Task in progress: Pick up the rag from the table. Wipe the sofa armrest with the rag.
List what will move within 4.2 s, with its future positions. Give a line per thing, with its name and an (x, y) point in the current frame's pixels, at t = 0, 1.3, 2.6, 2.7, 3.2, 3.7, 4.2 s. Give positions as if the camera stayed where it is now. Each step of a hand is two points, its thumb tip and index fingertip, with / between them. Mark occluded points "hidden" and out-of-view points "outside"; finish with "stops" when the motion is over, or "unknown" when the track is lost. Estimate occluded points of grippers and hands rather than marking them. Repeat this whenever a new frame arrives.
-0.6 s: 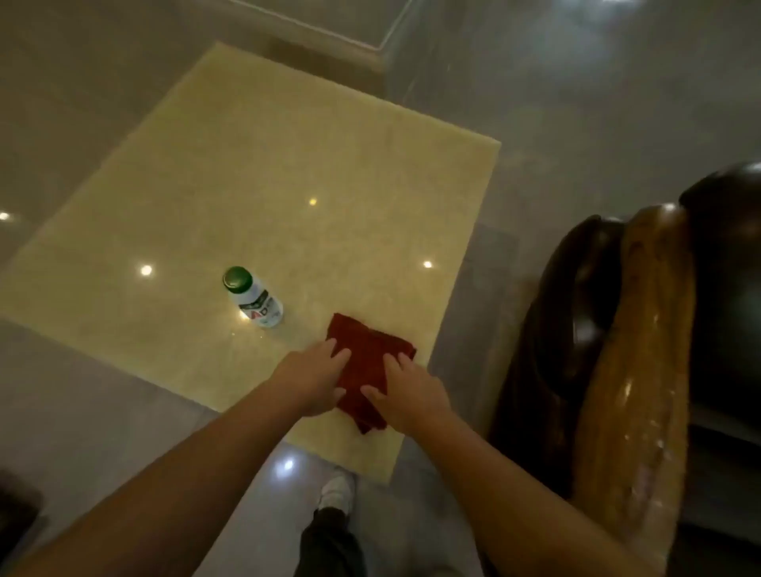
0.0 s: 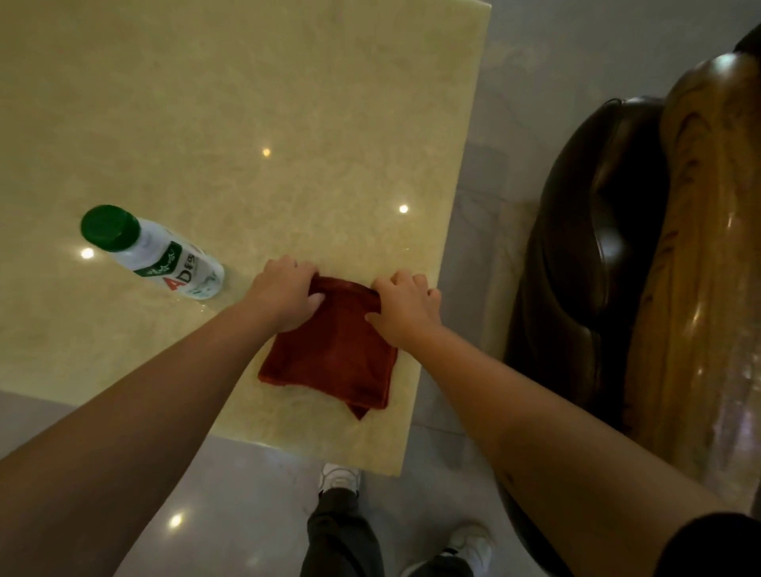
dark red rag: (335, 345) (726, 534) (745, 398) (744, 382) (737, 438) (683, 556) (752, 412)
left hand: (322, 293)/(311, 274) (702, 472)/(708, 475) outside outside outside outside outside
right hand: (367, 310)/(375, 291) (760, 498)/(759, 479) (713, 347)/outside (719, 327)/outside (688, 406)/outside (625, 527)/(715, 538) (703, 374)/outside

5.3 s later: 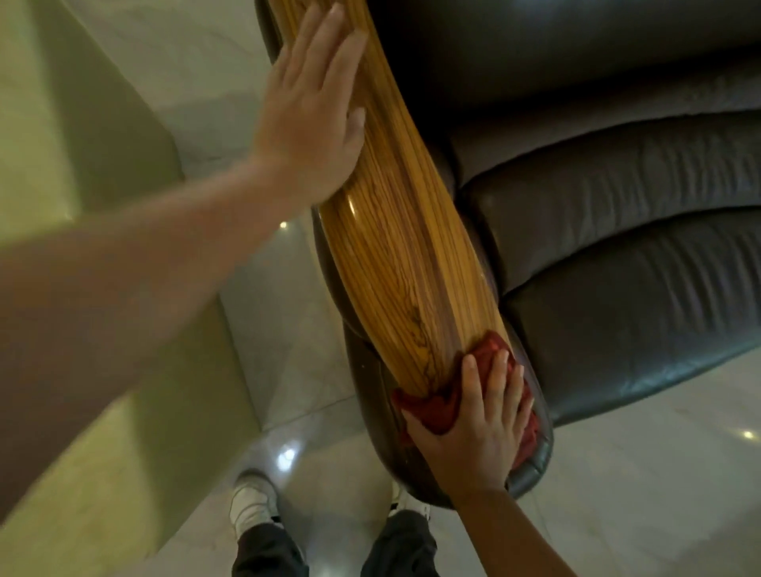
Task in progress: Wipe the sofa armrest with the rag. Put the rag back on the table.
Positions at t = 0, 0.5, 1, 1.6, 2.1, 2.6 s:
dark red rag: (466, 402) (470, 424) (467, 439) outside outside (11, 461)
left hand: (355, 109)/(353, 38) (436, 416)/(401, 373) (412, 447)/(413, 441) outside outside (20, 463)/outside
right hand: (403, 408)/(466, 350) (471, 389)/(477, 329) (507, 422)/(494, 395) (71, 530)/(21, 539) (47, 399)/(38, 391) (15, 474)/(13, 400)

